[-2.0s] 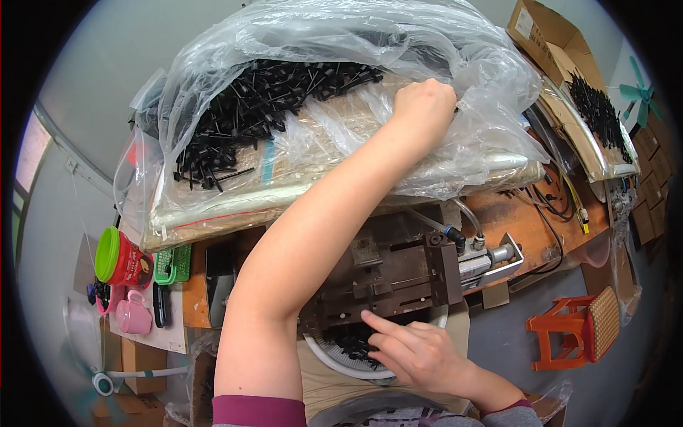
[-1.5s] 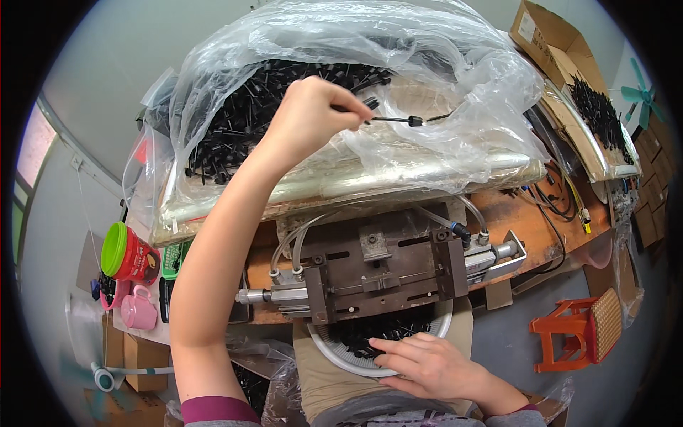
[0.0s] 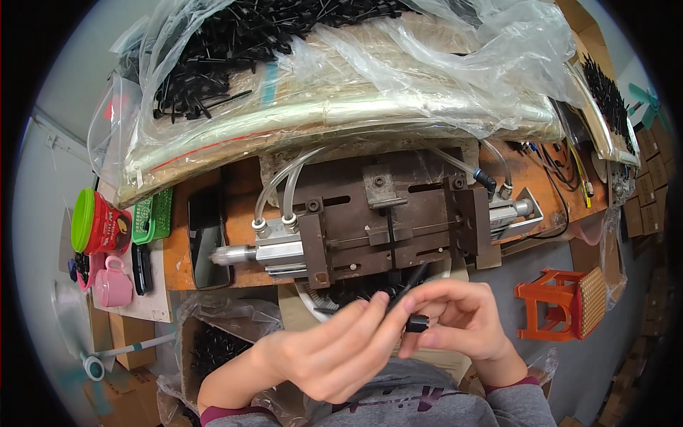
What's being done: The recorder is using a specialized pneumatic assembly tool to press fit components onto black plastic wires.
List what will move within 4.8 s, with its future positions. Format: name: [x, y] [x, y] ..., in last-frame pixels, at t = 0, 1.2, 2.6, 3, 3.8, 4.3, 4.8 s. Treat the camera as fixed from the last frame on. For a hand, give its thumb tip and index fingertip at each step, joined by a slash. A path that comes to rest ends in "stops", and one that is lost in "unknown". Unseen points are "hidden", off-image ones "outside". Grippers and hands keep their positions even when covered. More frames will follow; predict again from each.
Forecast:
black plastic wire with cap: [412, 304] [390, 227] hidden hidden hidden hidden hidden
black plastic wire with cap: [329, 312] [335, 279] [393, 224] hidden hidden hidden hidden
black plastic wire with cap: hidden hidden [516, 41] [520, 103] [456, 240] [310, 228] [324, 248]
black plastic wire with cap: hidden hidden hidden [457, 171] [394, 223] hidden hidden
left hand: [376, 327]/[381, 319] [336, 312]/[318, 231] [402, 284]/[399, 268] [412, 290]/[385, 225] [400, 289]/[399, 269] [354, 290]/[325, 265] [340, 311]/[322, 289]
right hand: [420, 348]/[402, 297] [402, 288]/[398, 268] [517, 39]/[512, 33] [502, 122]/[485, 104] [444, 232]/[451, 231] [268, 64]/[305, 69] [222, 32]/outside

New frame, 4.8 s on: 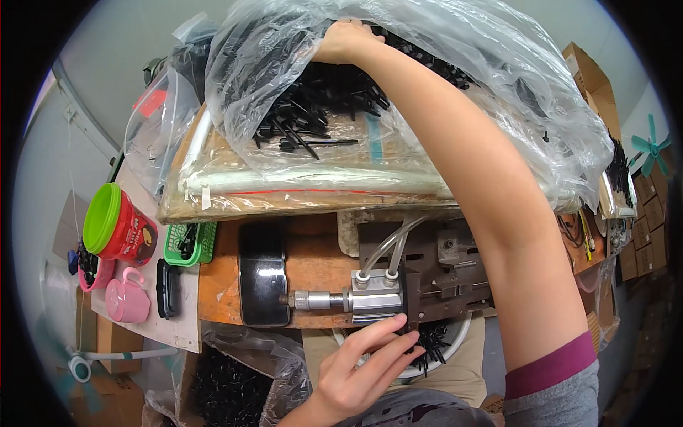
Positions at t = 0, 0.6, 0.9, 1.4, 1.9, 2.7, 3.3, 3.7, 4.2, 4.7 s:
black plastic wire with cap: [407, 299] [412, 294] [427, 305] [448, 308] [446, 280] hidden hidden hidden hidden hidden
black plastic wire with cap: hidden hidden hidden hidden [435, 150] [532, 188] [445, 287] [446, 280] [451, 281] hidden
black plastic wire with cap: hidden hidden hidden hidden hidden hidden [521, 183] [535, 219] [489, 286] [445, 277]
left hand: [413, 352]/[410, 334] [417, 351]/[417, 333] [427, 361]/[431, 344] [449, 356]/[451, 340] [445, 335]/[448, 322] [462, 326]/[464, 302] [446, 341]/[450, 326] [445, 333]/[451, 318] [454, 330]/[458, 315] [449, 141]/[448, 129]
right hand: [296, 60]/[339, 32] [342, 78]/[355, 36] [397, 95]/[383, 45] [468, 132]/[431, 73] [471, 131]/[470, 123] [526, 208]/[508, 199] [516, 214]/[527, 193] [525, 252]/[538, 235] [484, 325]/[495, 311] [456, 331]/[457, 323]

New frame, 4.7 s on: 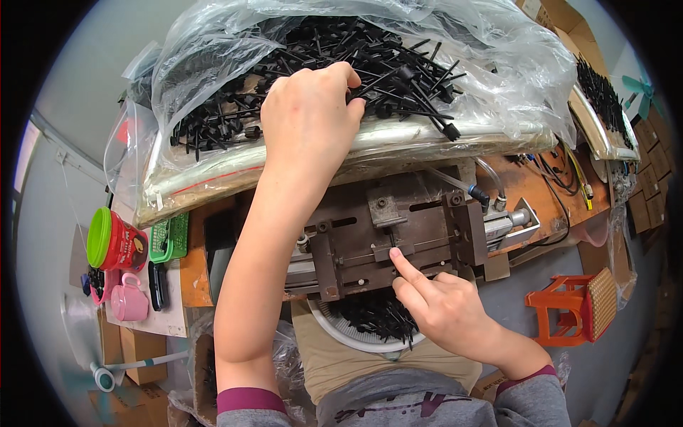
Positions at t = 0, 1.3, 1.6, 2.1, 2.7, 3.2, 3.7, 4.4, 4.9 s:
black plastic wire with cap: [365, 88] [394, 244] hidden hidden hidden hidden hidden hidden hidden
black plastic wire with cap: hidden [477, 113] [428, 260] [423, 290] [405, 287] [396, 241] hidden hidden hidden
black plastic wire with cap: hidden [498, 70] [433, 224] [432, 233] [486, 191] [469, 265] [400, 265] hidden hidden
black plastic wire with cap: hidden [513, 81] [445, 226] [439, 239] [447, 204] [461, 214] [453, 221] [432, 259] [394, 241]
left hand: [353, 95]/[349, 84] [418, 303]/[409, 275] [419, 304]/[419, 277] [414, 324]/[416, 303] [406, 338]/[407, 312] [404, 299]/[403, 283] [408, 318]/[410, 293] [396, 265]/[402, 242] [345, 72]/[347, 62]
right hand: [413, 299]/[411, 290] [478, 92]/[471, 94] [424, 235]/[419, 241] [423, 232]/[419, 237] [486, 190]/[473, 182] [462, 266]/[458, 247] [439, 274]/[441, 245] [432, 300]/[436, 284] [409, 299]/[408, 290]

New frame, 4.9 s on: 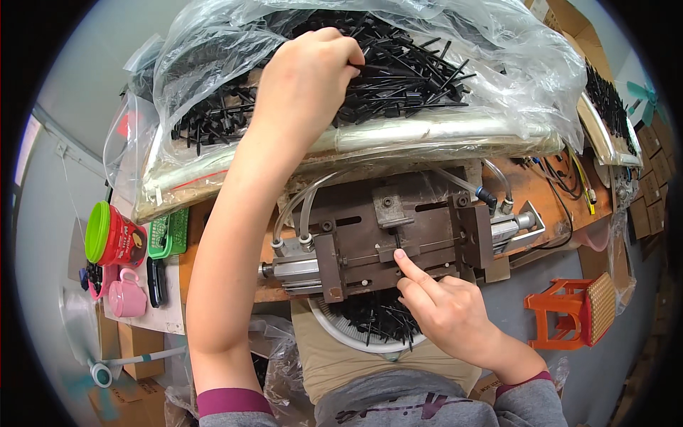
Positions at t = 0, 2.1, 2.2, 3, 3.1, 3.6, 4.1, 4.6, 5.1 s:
black plastic wire with cap: hidden [436, 298] [429, 302] [401, 257] [401, 257] hidden hidden hidden hidden
black plastic wire with cap: hidden [494, 208] [502, 207] [437, 296] [435, 300] [399, 244] hidden hidden hidden
black plastic wire with cap: hidden hidden hidden hidden hidden [467, 286] [404, 265] [399, 242] hidden
black plastic wire with cap: hidden [509, 212] [518, 215] [457, 327] [457, 328] [473, 304] [459, 309] [475, 304] [408, 268]
black plastic wire with cap: hidden [477, 237] [476, 234] [433, 260] [433, 259] [453, 239] [453, 238] [453, 237] [458, 230]
left hand: [350, 68]/[353, 58] [418, 342]/[428, 321] [418, 343]/[424, 323] [434, 334]/[431, 302] [431, 333]/[428, 301] [404, 303]/[405, 284] [418, 321]/[416, 297] [404, 305]/[404, 284] [414, 326]/[418, 301]
right hand: [411, 301]/[411, 292] [456, 231]/[452, 232] [464, 227]/[461, 225] [440, 302]/[436, 284] [441, 299]/[437, 279] [456, 280]/[457, 255] [447, 283]/[442, 258] [452, 283]/[454, 252] [457, 266]/[459, 241]

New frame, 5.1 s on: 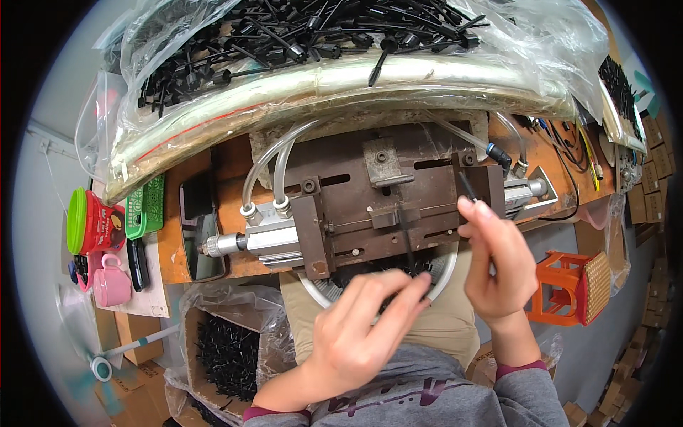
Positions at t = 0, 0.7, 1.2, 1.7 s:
black plastic wire with cap: [407, 237] [393, 202] hidden hidden
black plastic wire with cap: [470, 194] [468, 234] [396, 204] [399, 236]
left hand: [414, 305]/[419, 277] [412, 263]/[413, 232] [368, 50]/[371, 30] [272, 4]/outside
right hand: [464, 236]/[470, 207] [447, 285]/[463, 260] [414, 271]/[412, 264] [423, 193]/[436, 165]

